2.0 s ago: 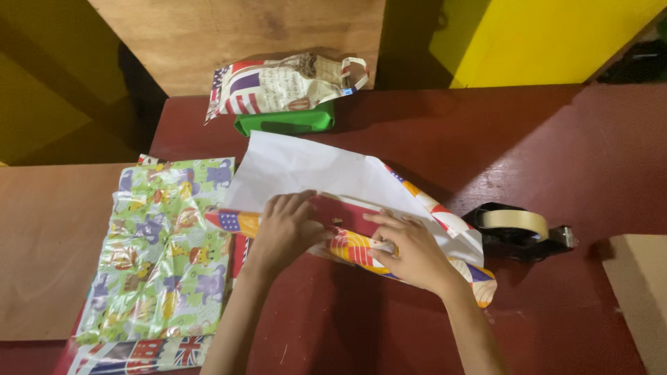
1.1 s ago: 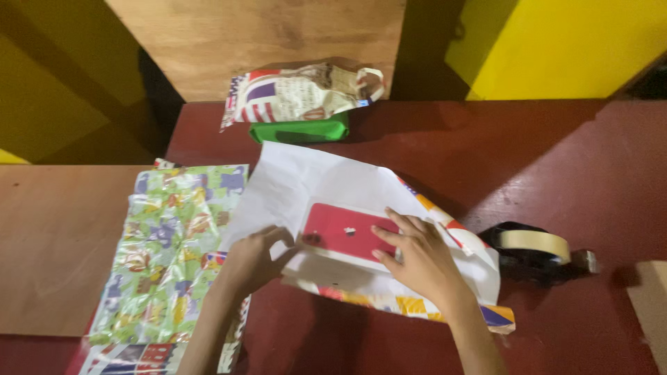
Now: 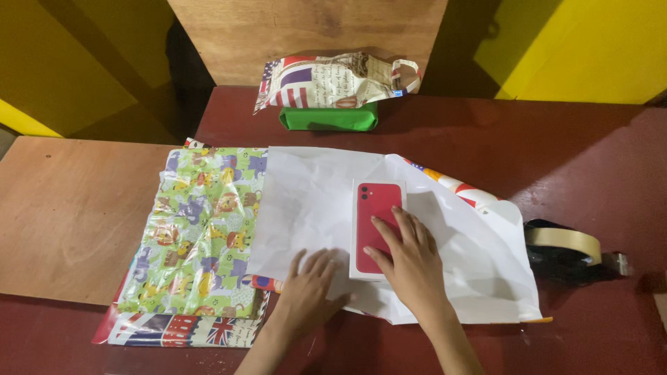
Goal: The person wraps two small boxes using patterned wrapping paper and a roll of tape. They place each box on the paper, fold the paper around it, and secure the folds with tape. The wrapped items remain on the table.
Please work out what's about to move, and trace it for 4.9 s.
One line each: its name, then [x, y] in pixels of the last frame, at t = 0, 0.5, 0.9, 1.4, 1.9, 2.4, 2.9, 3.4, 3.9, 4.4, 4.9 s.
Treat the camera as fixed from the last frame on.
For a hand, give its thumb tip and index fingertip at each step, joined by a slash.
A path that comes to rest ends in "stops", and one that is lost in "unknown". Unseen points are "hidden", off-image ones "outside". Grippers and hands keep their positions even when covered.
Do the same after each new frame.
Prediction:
geometric-patterned wrapping paper with white back: [386, 237] [391, 232] [395, 226] [397, 221] [400, 221] [400, 219] [394, 220] [392, 228] [395, 231] [393, 241] [397, 243]
left hand: [356, 300]/[337, 256] [364, 312]/[361, 301] [359, 278]/[360, 260] [362, 275]/[361, 250] [367, 272]/[375, 240] [365, 270]/[377, 230] [364, 272]/[379, 227] [361, 273]/[377, 224] [360, 273]/[376, 225] [348, 316]/[335, 244] [354, 303]/[311, 234]
right hand: [367, 249]/[376, 217] [368, 274]/[373, 244] [390, 285]/[401, 283] [399, 276]/[410, 271] [400, 275]/[412, 270] [400, 255]/[403, 243] [426, 191]/[414, 159] [427, 188]/[423, 176] [422, 181]/[427, 175] [340, 237]/[390, 201] [379, 263]/[365, 215]

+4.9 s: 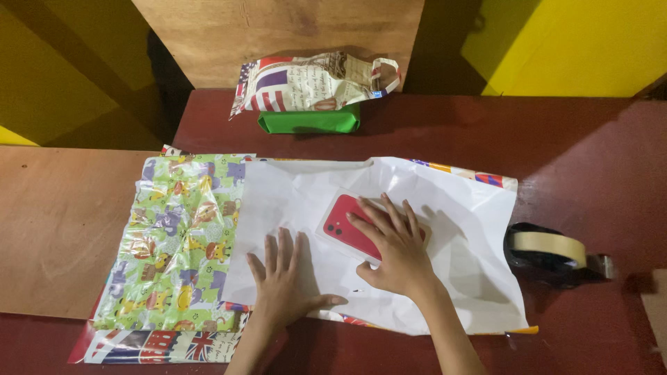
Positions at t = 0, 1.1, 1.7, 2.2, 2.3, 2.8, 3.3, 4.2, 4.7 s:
red iPhone box: [373, 232] [382, 230] [371, 236] [369, 237] [368, 236] [375, 240] [368, 230] [351, 230] [439, 245]
left hand: [342, 305]/[296, 236] [343, 302]/[296, 234] [339, 299]/[294, 233] [312, 263]/[293, 225] [314, 259]/[303, 220] [366, 234]/[350, 203] [354, 236]/[332, 196] [324, 243]/[306, 212] [377, 244]/[361, 209]
right hand: [365, 264]/[349, 216] [359, 255]/[370, 208] [364, 269]/[345, 223] [362, 273]/[345, 226] [363, 276]/[345, 230] [381, 282]/[409, 233] [391, 268]/[422, 234] [398, 269]/[403, 252] [492, 302]/[516, 239]

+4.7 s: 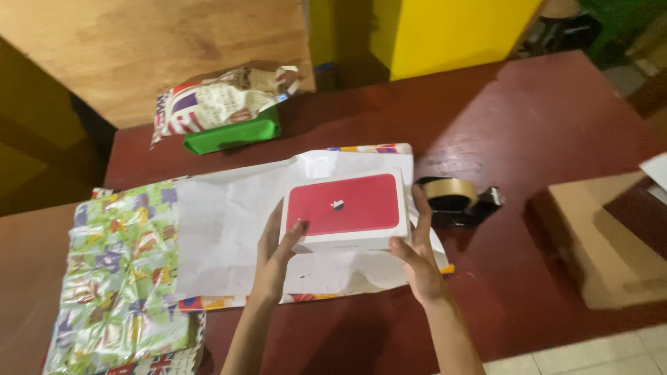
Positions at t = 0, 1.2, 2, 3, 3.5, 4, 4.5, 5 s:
red iPhone box: [344, 210] [485, 149] [474, 161] [467, 163] stops
white iPhone box with multicolored screen picture: [657, 175] [657, 175] [657, 175] [651, 182] [550, 143] [464, 159] [483, 140] [479, 133]
brown square box with silver lid: [638, 217] [638, 217] [638, 217] [638, 217] [638, 217] [638, 217] [638, 217] [666, 201]
left hand: [297, 225]/[284, 202] [448, 149]/[445, 124] [479, 159]/[475, 139] [590, 159]/[586, 145] [493, 141]/[484, 131] [425, 176]/[428, 142] [522, 161]/[527, 132] [614, 189]/[599, 172]
right hand: [393, 244]/[414, 193] [501, 180]/[546, 151] [514, 201]/[537, 172] outside [594, 176]/[633, 163] [493, 194]/[510, 164] [551, 191]/[567, 172] outside

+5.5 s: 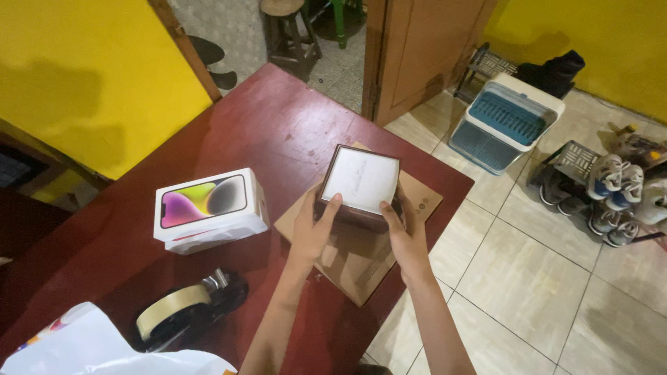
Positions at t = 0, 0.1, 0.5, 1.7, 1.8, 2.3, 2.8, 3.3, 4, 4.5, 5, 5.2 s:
geometric-patterned wrapping paper with white back: [83, 347] [83, 347] [83, 347] outside outside outside outside outside outside outside outside outside
brown square box with silver lid: [361, 185] [358, 188] [318, 197] outside outside outside outside outside outside outside outside outside
left hand: [336, 199]/[327, 182] [335, 200]/[326, 185] [287, 208]/[285, 193] outside outside outside outside outside outside outside outside outside
right hand: [384, 203]/[395, 187] [384, 205]/[393, 188] [374, 200]/[386, 181] outside/[124, 353] outside/[111, 366] outside outside outside outside outside [85, 368]/[60, 352] [85, 359]/[68, 356]

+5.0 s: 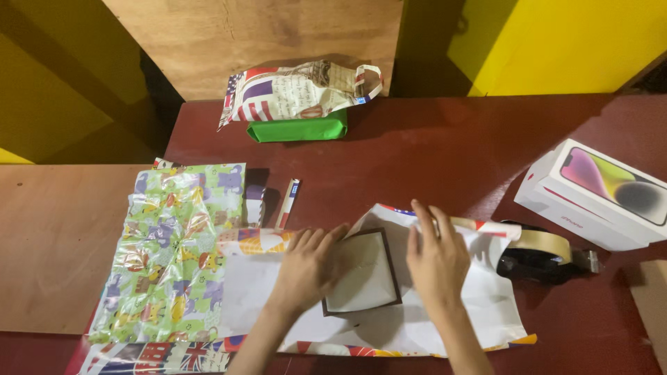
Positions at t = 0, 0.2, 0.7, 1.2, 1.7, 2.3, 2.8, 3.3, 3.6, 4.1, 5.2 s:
geometric-patterned wrapping paper with white back: [370, 286] [369, 288] [370, 286] [365, 285] [357, 280] [374, 284] [379, 278] [377, 279] [382, 274] stops
brown square box with silver lid: [357, 273] [356, 271] [343, 269] [340, 271] [331, 261] [349, 266] [359, 265] stops
black tape dispenser with tape roll: [544, 254] [544, 254] [544, 254] [544, 254] [546, 259] [593, 282] [591, 274] stops
left hand: [345, 263]/[342, 227] [369, 272]/[345, 222] [353, 265]/[344, 230] [344, 262]/[346, 238] [334, 250]/[338, 225] [351, 256]/[354, 230] [363, 253]/[366, 232] stops
right hand: [413, 227]/[416, 203] [421, 222]/[416, 210] [437, 245]/[427, 230] [483, 254]/[497, 227] [497, 267]/[522, 234] [544, 253]/[587, 231] [433, 244]/[428, 219] [444, 236]/[439, 227] [441, 234]/[440, 225] [439, 229]/[434, 221] [465, 223]/[454, 203]

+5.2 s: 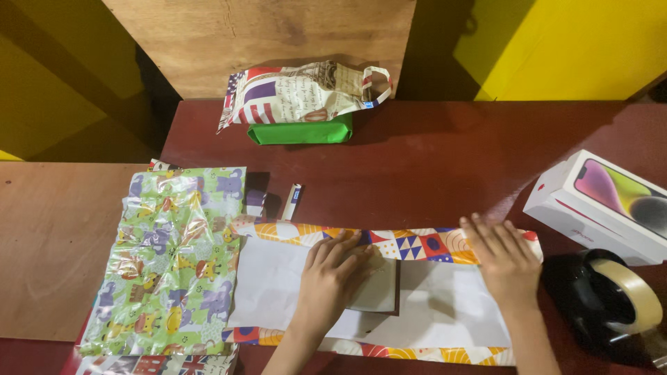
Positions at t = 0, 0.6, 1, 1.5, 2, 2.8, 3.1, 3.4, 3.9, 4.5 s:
geometric-patterned wrapping paper with white back: [386, 292] [384, 285] [387, 291] [384, 271] [385, 277] [394, 269] [395, 269] [394, 262] [400, 266] [399, 264]
brown square box with silver lid: [365, 282] [363, 284] [365, 280] [367, 267] [364, 270] [366, 274] [371, 274] stops
left hand: [372, 269]/[369, 248] [368, 269]/[367, 248] [364, 281]/[371, 248] [362, 286]/[371, 249] [299, 264]/[294, 236] [301, 278]/[271, 233] [279, 267]/[263, 231] [278, 283]/[275, 239] [301, 317]/[275, 242] [281, 299]/[269, 248]
right hand: [473, 238]/[463, 217] [380, 314]/[385, 266] [376, 343]/[396, 316] [385, 294]/[393, 280] [329, 291]/[378, 264] [378, 322]/[362, 273] [380, 255]/[390, 243] [385, 234]/[396, 197] [385, 239]/[391, 232] [367, 256]/[394, 217]

